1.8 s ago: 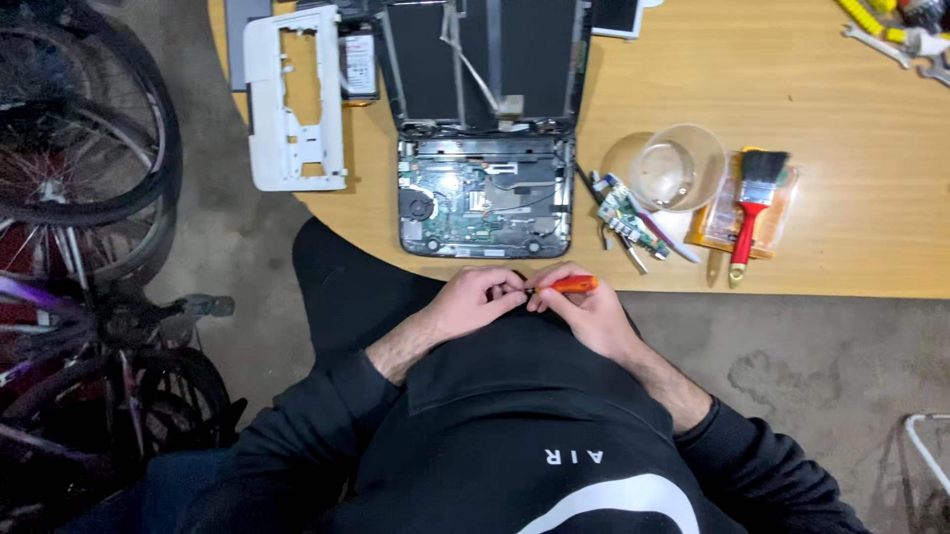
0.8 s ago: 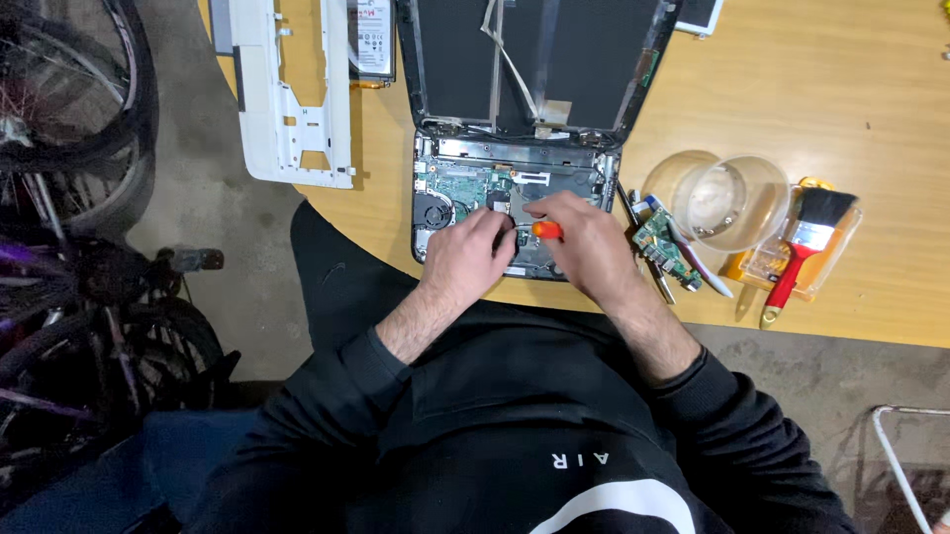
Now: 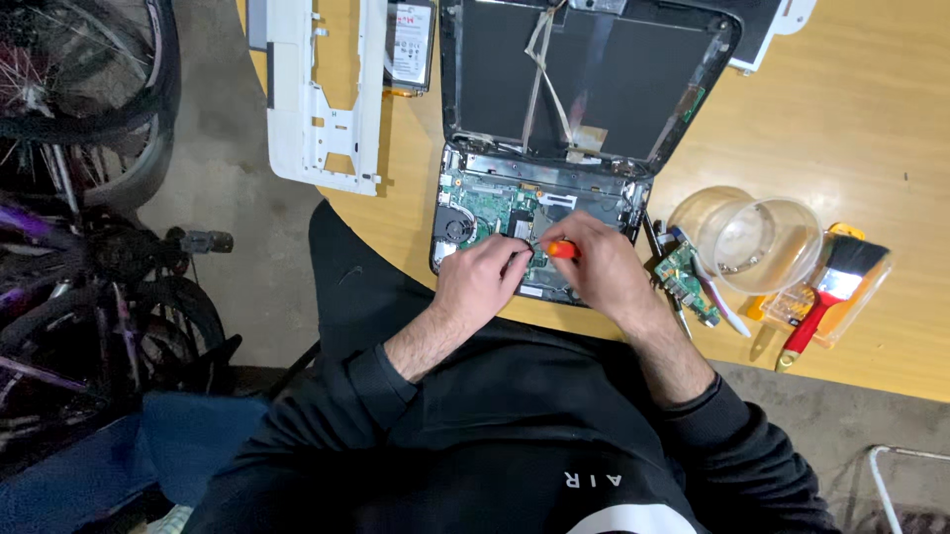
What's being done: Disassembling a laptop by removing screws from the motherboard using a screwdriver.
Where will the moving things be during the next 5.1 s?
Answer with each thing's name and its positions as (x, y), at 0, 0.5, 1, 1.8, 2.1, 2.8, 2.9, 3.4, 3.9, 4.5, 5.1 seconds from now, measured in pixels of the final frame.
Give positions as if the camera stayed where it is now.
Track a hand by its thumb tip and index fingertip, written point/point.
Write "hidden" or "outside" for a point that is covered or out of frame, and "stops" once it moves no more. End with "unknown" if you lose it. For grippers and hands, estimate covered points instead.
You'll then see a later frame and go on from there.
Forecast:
left hand: (524, 255)/(524, 252) (526, 261)/(522, 253) (534, 267)/(522, 229) (535, 267)/(524, 228) (537, 269)/(527, 225) (537, 270)/(527, 224) stops
right hand: (547, 248)/(541, 243) (552, 230)/(550, 224) (546, 228)/(552, 227) (546, 230)/(553, 227) (545, 230)/(554, 229) (546, 231)/(555, 226) (545, 232)/(554, 228) (544, 231)/(549, 225) (550, 239)/(550, 227) (565, 241)/(564, 234) (556, 243)/(558, 239)

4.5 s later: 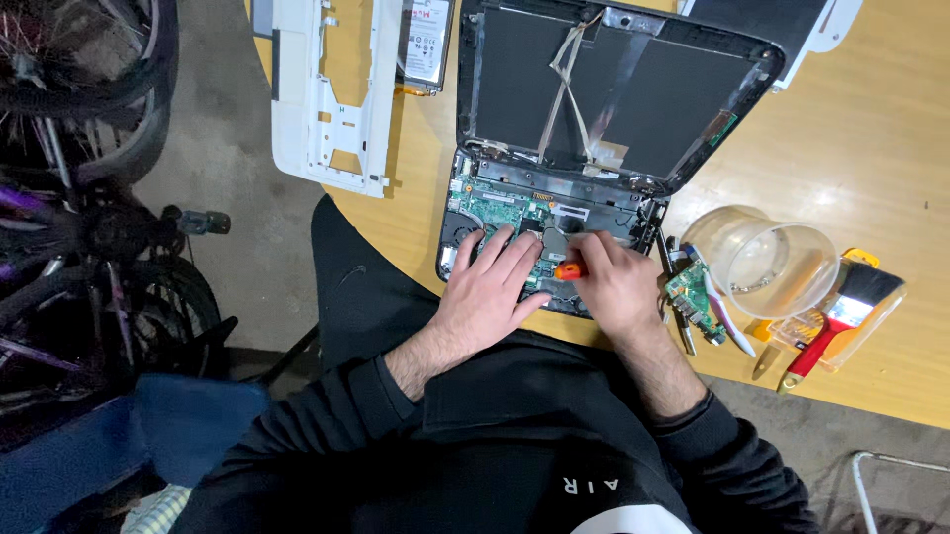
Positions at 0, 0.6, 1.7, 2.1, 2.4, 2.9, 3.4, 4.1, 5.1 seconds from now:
orange-handled screwdriver: (567, 271) (568, 273) (668, 403) (664, 389) (664, 402) (647, 388) (628, 389) (633, 393) (647, 368)
left hand: (552, 295)/(540, 246) (556, 294)/(544, 243) (602, 387)/(606, 370) (599, 377)/(607, 384) (596, 368)/(603, 371) (592, 366)/(602, 359) (621, 395)/(602, 396) (621, 385)/(595, 390) (630, 355)/(614, 361)
right hand: (577, 256)/(577, 251) (569, 259)/(571, 256) (639, 388)/(622, 387) (627, 380)/(635, 365) (621, 396)/(646, 393) (617, 388)/(633, 383) (611, 379)/(619, 385) (610, 391)/(620, 384) (621, 365)/(646, 365)

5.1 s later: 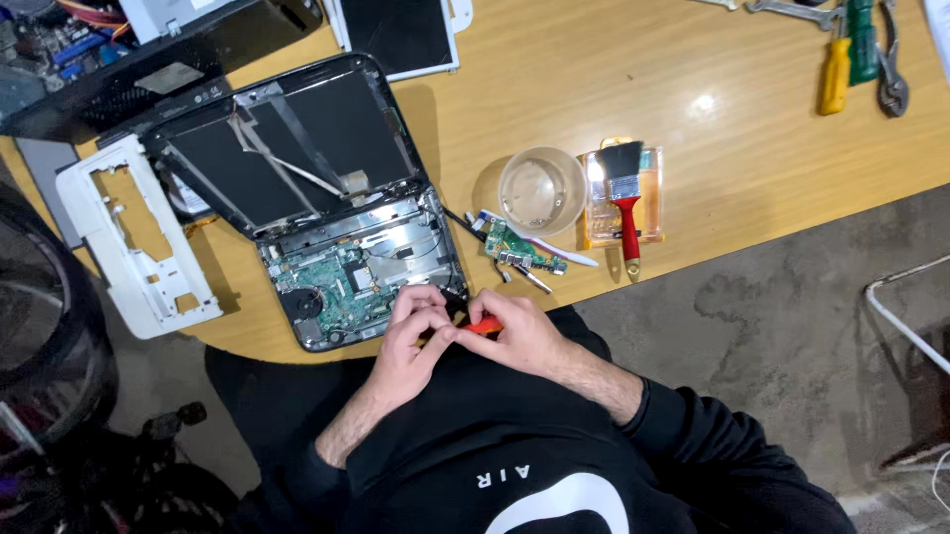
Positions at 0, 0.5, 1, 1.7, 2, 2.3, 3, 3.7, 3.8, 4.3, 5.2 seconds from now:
orange-handled screwdriver: (479, 326) (525, 283) (478, 314) (483, 302) (478, 304) (478, 303) (495, 302) (505, 306) (505, 301) (505, 299) (520, 271)
short black cable with white connector: hidden hidden hidden hidden hidden hidden hidden hidden hidden (468, 229) (447, 226)
left hand: (452, 324)/(449, 336) (385, 349)/(375, 373) (333, 350)/(326, 335) (333, 347)/(335, 330) (329, 344)/(332, 333) (327, 343)/(331, 337) (378, 330)/(375, 326) (469, 239)/(466, 214) (465, 235)/(466, 207) (459, 231)/(459, 225) (425, 238)/(430, 234)
right hand: (456, 336)/(478, 323) (512, 279)/(502, 295) (457, 324)/(454, 324) (464, 314)/(472, 278) (458, 308)/(465, 272) (454, 310)/(460, 269) (479, 310)/(494, 318) (487, 318)/(496, 322) (489, 312)/(497, 316) (489, 311)/(496, 314) (522, 272)/(514, 254)

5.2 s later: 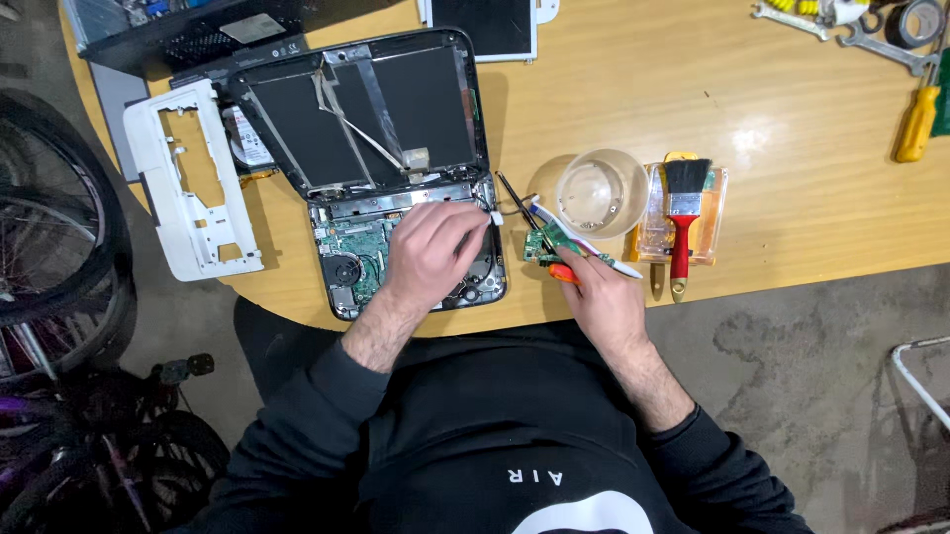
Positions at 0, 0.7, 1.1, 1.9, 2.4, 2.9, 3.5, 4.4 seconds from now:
orange-handled screwdriver: (563, 273) (546, 288) (515, 312) (495, 356) (489, 358) (423, 353) (434, 298) (418, 281)
short black cable with white connector: (505, 215) (468, 323) (439, 325) (423, 342) (428, 333) (414, 328) (412, 308) (400, 293)
left hand: (481, 224)/(487, 221) (438, 330)/(441, 331) (413, 336)/(395, 292) (417, 353)/(404, 333) (416, 347)/(410, 335) (422, 332)/(423, 321) (406, 314)/(410, 309) (403, 298)/(396, 287)
right hand: (564, 274)/(560, 255) (501, 310)/(501, 298) (465, 330)/(468, 316) (455, 343)/(457, 335) (454, 339)/(460, 338) (418, 339)/(403, 336) (424, 303)/(426, 300) (424, 283)/(421, 280)

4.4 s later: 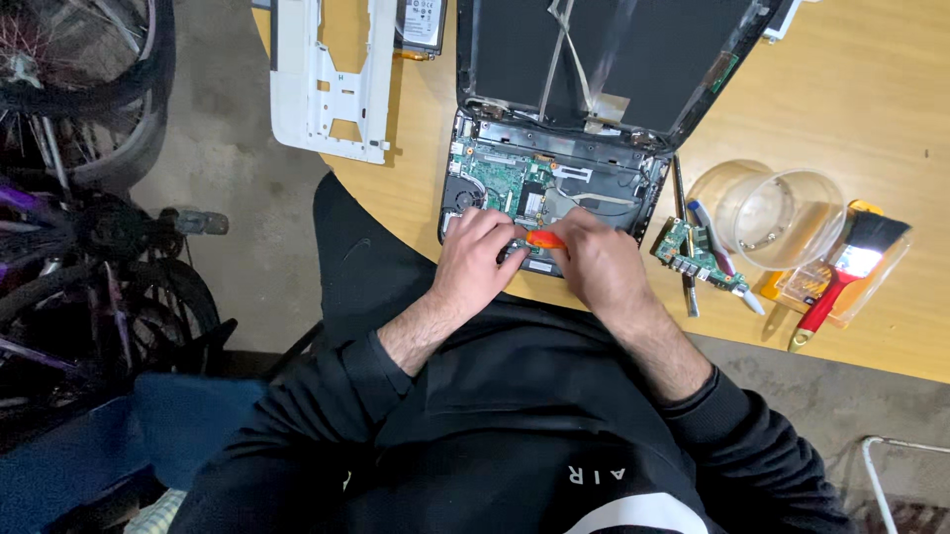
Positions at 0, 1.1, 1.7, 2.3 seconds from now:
orange-handled screwdriver: (543, 239) (547, 240) (636, 216) (591, 263)
short black cable with white connector: (521, 245) (525, 243) (553, 235) (545, 239)
right hand: (549, 243)/(546, 239) (556, 251)/(548, 239) (609, 216)/(585, 228) (549, 250)/(568, 254)

